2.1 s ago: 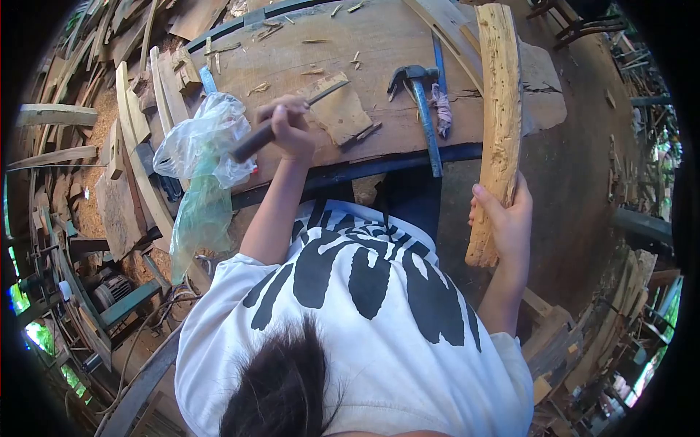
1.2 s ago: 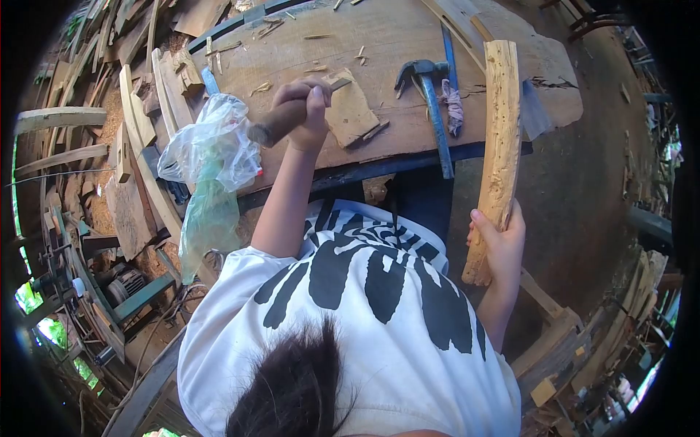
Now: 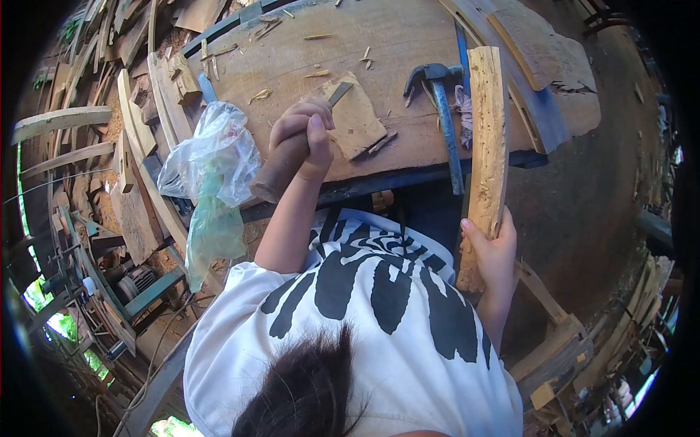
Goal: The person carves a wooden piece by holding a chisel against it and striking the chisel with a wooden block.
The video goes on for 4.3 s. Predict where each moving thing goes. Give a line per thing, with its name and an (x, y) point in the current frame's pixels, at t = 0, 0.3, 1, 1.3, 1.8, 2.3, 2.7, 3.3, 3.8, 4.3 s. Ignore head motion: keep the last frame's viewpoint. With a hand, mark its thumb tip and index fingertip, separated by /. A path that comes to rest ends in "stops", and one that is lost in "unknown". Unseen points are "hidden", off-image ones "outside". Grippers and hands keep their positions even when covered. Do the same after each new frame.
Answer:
wooden-handled chisel: (303, 135) (308, 133) (321, 119) (324, 119) (328, 123) (330, 121) (331, 119) (332, 119) (333, 120) (332, 113)
long worn wooden block: (488, 169) (482, 147) (509, 86) stops
left hand: (319, 116)/(310, 123) (317, 124)/(310, 130) (319, 136)/(315, 144) (324, 137)/(319, 146) (329, 140)/(323, 150) (331, 134)/(326, 148) (334, 132)/(327, 144) (338, 131)/(332, 143) (340, 129)/(330, 146) (331, 120)/(322, 136)
right hand: (466, 220)/(479, 213) (459, 198)/(473, 188) (480, 131)/(492, 123) (484, 129)/(492, 125) (489, 131)/(489, 130) stops

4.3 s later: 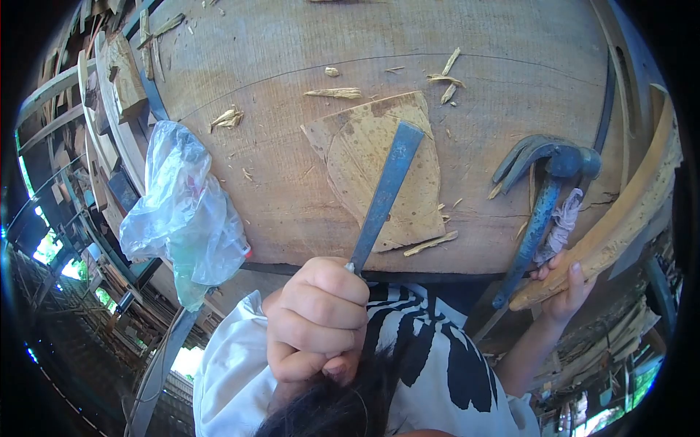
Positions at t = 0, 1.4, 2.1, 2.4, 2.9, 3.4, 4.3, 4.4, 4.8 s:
wooden-handled chisel: (351, 270) (323, 361) (335, 326) (342, 342) (442, 390) (465, 397) (427, 400) (434, 390) (460, 328)
long worn wooden block: (623, 210) (616, 246) hidden hidden hidden hidden hidden hidden hidden
small flat wooden piece: (378, 170) (377, 222) stops
left hand: (345, 367)/(328, 350) (355, 356)/(343, 365) (390, 345)/(372, 333) (435, 368)/(410, 366) (530, 410)/(554, 419) (535, 413)/(542, 425) (506, 430)/outside (510, 421)/(532, 430) (533, 361)/(585, 359)
right hand: (575, 263)/(571, 244) (576, 268)/(578, 255) outside outside unknown

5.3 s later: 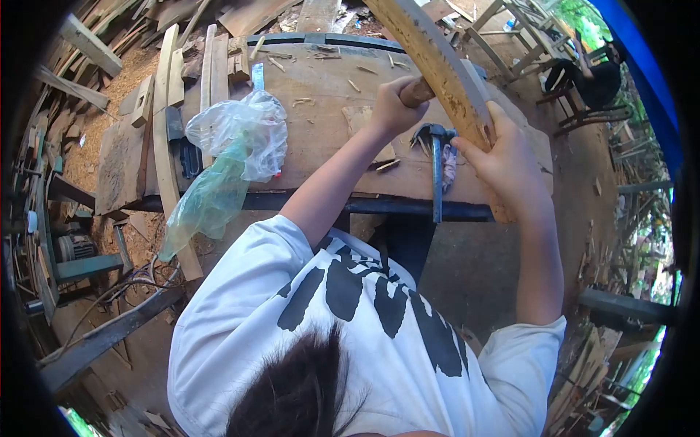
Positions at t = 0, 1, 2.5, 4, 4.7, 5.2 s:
wooden-handled chisel: (405, 102) (325, 124) (365, 110) (389, 92) (398, 90) (399, 90)
long worn wooden block: (457, 93) (417, 148) (443, 147) (460, 139) (543, 67) (509, 59)
left hand: (428, 99)/(425, 88) (323, 120)/(321, 122) (374, 113)/(370, 108) (404, 89)/(403, 94) (416, 98)/(411, 95) (413, 97)/(411, 96)
right hand: (458, 140)/(477, 110) (392, 165)/(394, 157) (412, 173)/(421, 161) (438, 162)/(447, 154) (500, 77)/(509, 39) (483, 63)/(497, 25)

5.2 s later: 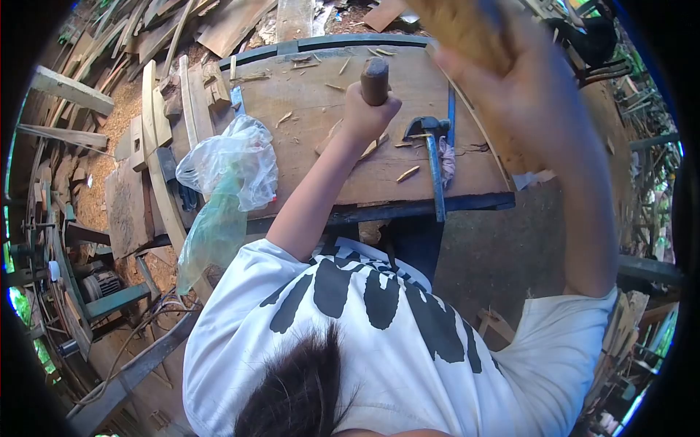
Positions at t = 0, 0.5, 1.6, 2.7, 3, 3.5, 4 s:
wooden-handled chisel: (374, 94) (373, 96) (323, 140) (391, 94) (389, 89) (372, 81) (368, 80)
long worn wooden block: (481, 49) (475, 41) (520, 198) (503, 211) (500, 212) (491, 210) (488, 206)
left hand: (391, 99)/(389, 98) (394, 98)/(386, 98) (299, 124)/(307, 128) (402, 91)/(395, 92) (403, 82)/(393, 84) (379, 66)/(373, 70) (372, 60)/(370, 63)
right hand: (447, 62)/(458, 7) (448, 80)/(442, 21) (503, 211)/(502, 212) (487, 227)/(488, 228) (484, 227)/(486, 228) (477, 227)/(480, 226) (475, 223)/(478, 223)

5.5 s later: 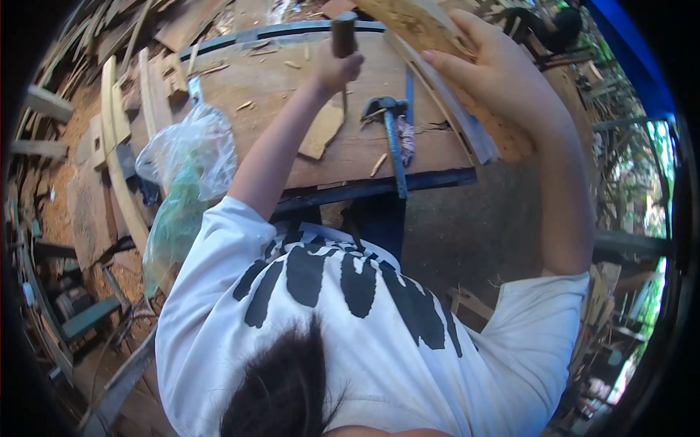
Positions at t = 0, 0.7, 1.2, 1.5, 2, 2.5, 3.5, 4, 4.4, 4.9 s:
long worn wooden block: (448, 55) (424, 52) (486, 74) (439, 49) (438, 52) (414, 28) (412, 24) (412, 17) (432, 45) (431, 50)
left hand: (362, 56)/(354, 56) (367, 57)/(362, 60) (365, 47)/(360, 53) (377, 54)/(367, 59) (369, 51)/(360, 59) (362, 47)/(355, 56) (355, 45)/(347, 54) stops
right hand: (432, 48)/(444, 24) (420, 68)/(429, 42) (440, 45)/(450, 21) (422, 40)/(439, 28) (410, 57)/(434, 42) (382, 39)/(415, 28) (374, 45)/(388, 19) (389, 30)/(401, 0) (427, 60)/(434, 30) (429, 68)/(435, 36)

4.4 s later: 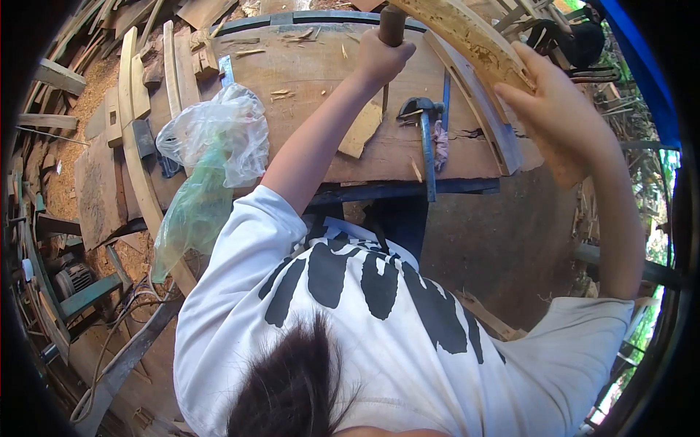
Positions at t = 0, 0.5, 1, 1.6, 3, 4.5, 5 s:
wooden-handled chisel: (388, 57) (389, 58) (392, 59) (389, 59) (392, 75) stops
long worn wooden block: (503, 66) (501, 70) (505, 70) (501, 64) (401, 17) (431, 31) (434, 27)
left hand: (411, 45)/(403, 51) (412, 47)/(404, 53) (414, 47)/(405, 55) (413, 46)/(404, 51) (382, 71)/(386, 43) unknown
right hand: (499, 81)/(503, 50) (500, 89)/(503, 56) (491, 77)/(496, 46) (497, 80)/(495, 50) (400, 35)/(396, 15) (425, 47)/(427, 29) (428, 46)/(432, 30)

